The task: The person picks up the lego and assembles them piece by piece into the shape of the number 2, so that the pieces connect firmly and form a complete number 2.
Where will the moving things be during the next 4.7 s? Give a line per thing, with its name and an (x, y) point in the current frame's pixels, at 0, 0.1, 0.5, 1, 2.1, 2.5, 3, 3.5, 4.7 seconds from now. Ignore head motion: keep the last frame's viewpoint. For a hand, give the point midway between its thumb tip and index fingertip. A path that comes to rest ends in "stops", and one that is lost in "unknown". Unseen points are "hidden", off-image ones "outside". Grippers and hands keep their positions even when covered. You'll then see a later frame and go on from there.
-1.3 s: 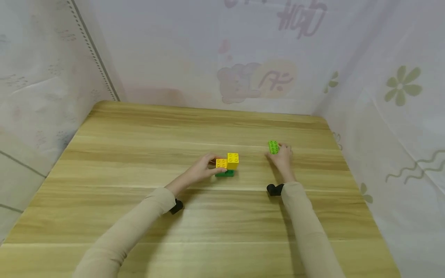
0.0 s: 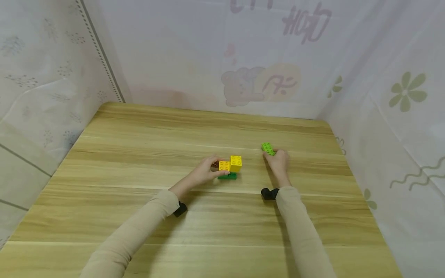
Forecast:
light green flat lego plate: (268, 150) (267, 149) (259, 146) (255, 144) (234, 154) (232, 156) stops
right hand: (264, 152) (263, 151) (255, 148) (250, 145) (228, 156) (226, 158) stops

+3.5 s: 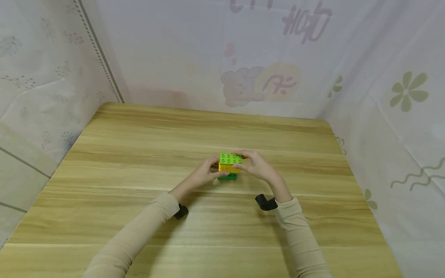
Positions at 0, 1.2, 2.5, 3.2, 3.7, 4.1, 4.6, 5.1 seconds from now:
light green flat lego plate: (232, 159) (231, 159) (231, 160) (231, 159) (231, 160) (231, 157) (236, 143) (236, 139)
green and yellow lego stack: (229, 170) (228, 170) (229, 171) (229, 171) (229, 171) (229, 169) (233, 163) (234, 161)
right hand: (227, 161) (226, 162) (226, 164) (225, 164) (227, 166) (226, 164) (231, 153) (231, 148)

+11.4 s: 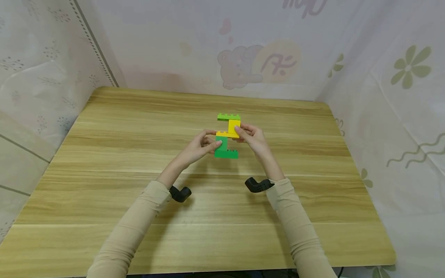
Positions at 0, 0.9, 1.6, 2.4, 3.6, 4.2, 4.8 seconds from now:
light green flat lego plate: (229, 117) (227, 125) (225, 134) (225, 137) stops
green and yellow lego stack: (227, 139) (225, 145) (224, 153) stops
left hand: (213, 138) (212, 144) (211, 151) (211, 153) stops
right hand: (230, 126) (227, 133) (226, 142) (225, 144) (225, 149) stops

